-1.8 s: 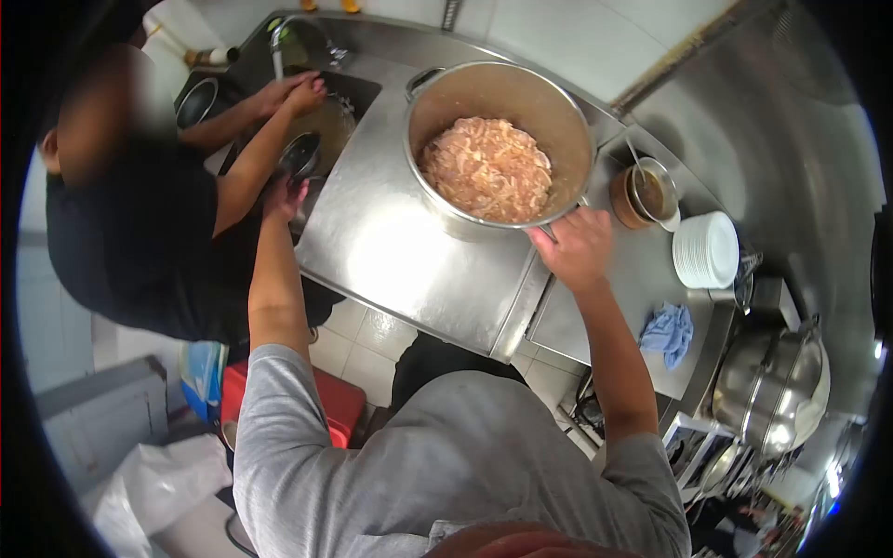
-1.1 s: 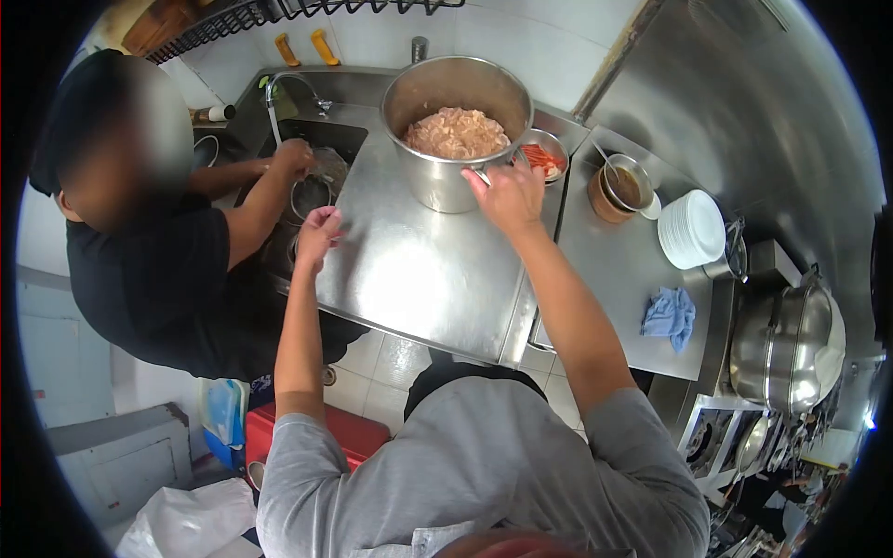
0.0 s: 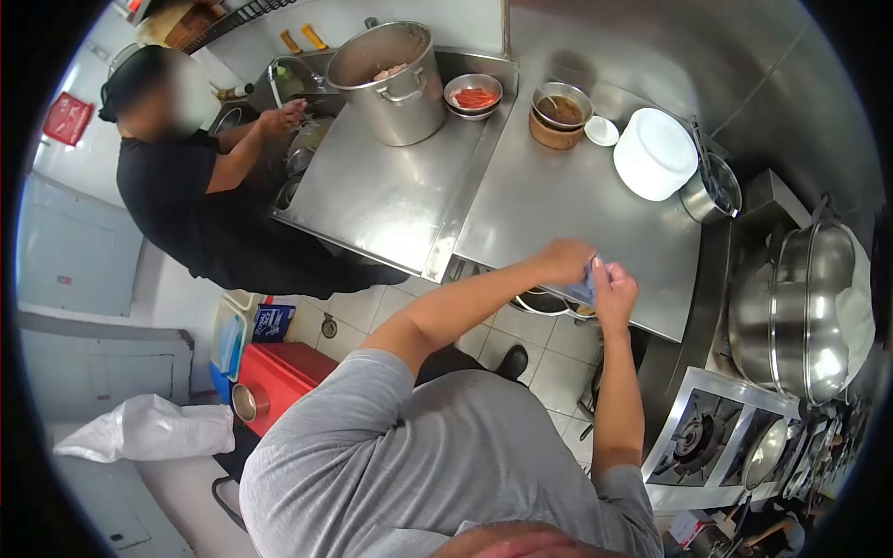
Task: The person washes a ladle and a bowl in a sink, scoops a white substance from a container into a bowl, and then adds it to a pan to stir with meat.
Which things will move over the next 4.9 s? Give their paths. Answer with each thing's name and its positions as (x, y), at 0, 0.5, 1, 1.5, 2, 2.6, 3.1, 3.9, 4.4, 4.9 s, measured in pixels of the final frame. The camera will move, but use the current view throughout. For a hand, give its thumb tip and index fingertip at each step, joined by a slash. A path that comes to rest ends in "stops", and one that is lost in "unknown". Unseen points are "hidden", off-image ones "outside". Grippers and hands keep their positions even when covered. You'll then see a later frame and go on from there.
blue cloth: (583, 283) (574, 253) (580, 224) (591, 209) stops
left hand: (579, 278)/(586, 264) (569, 257)/(568, 235) (557, 266)/(576, 238) (635, 369)/(640, 360) (572, 554)/(567, 545) outside outside (691, 557)/(692, 551) outside/(704, 553) outside
right hand: (596, 266)/(602, 272) (585, 405)/(588, 402) (489, 439)/(488, 443) (478, 449)/(471, 451) (467, 482)/(465, 471) outside outside outside unknown

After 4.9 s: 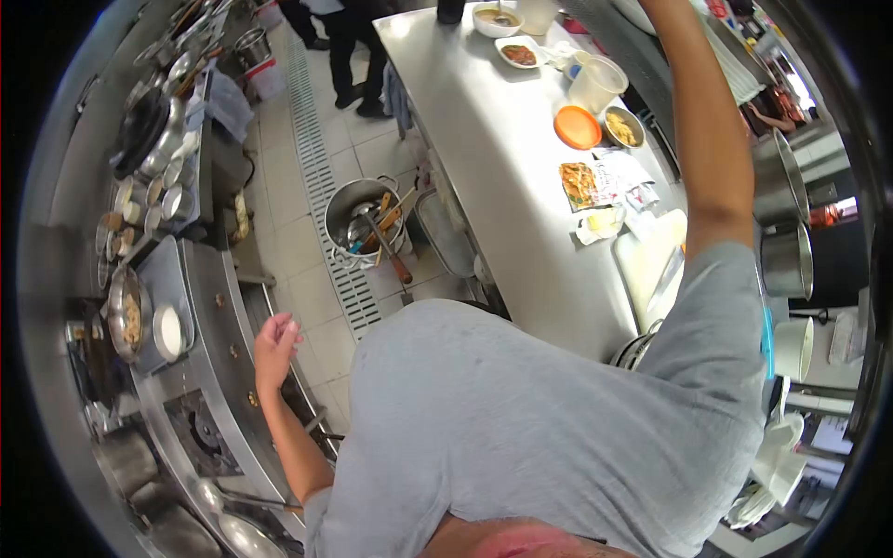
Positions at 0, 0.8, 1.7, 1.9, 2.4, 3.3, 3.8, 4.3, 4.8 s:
white dish: (635, 13) (505, 192) hidden hidden hidden hidden hidden hidden hidden
mesh strainer with wooden handle: (128, 312) (128, 312) (128, 312) (130, 314) (121, 322) (216, 536) (174, 509) (117, 335) (124, 328)
fried meat pieces: (131, 319) (131, 319) (131, 319) (131, 319) (118, 326) (242, 536) (253, 537) stops
left hand: (293, 325)/(290, 317) (300, 442)/(301, 438) outside/(303, 545) outside/(314, 549) (313, 557)/(318, 542) outside outside outside/(311, 552) (297, 556)/(302, 546)
right hand: outside (498, 207)/(510, 192) (121, 249)/(138, 261) (120, 272)/(131, 282) (125, 318)/(130, 324) (219, 520)/(215, 522) (186, 490)/(185, 492) (141, 346)/(141, 350) (150, 337)/(155, 351)

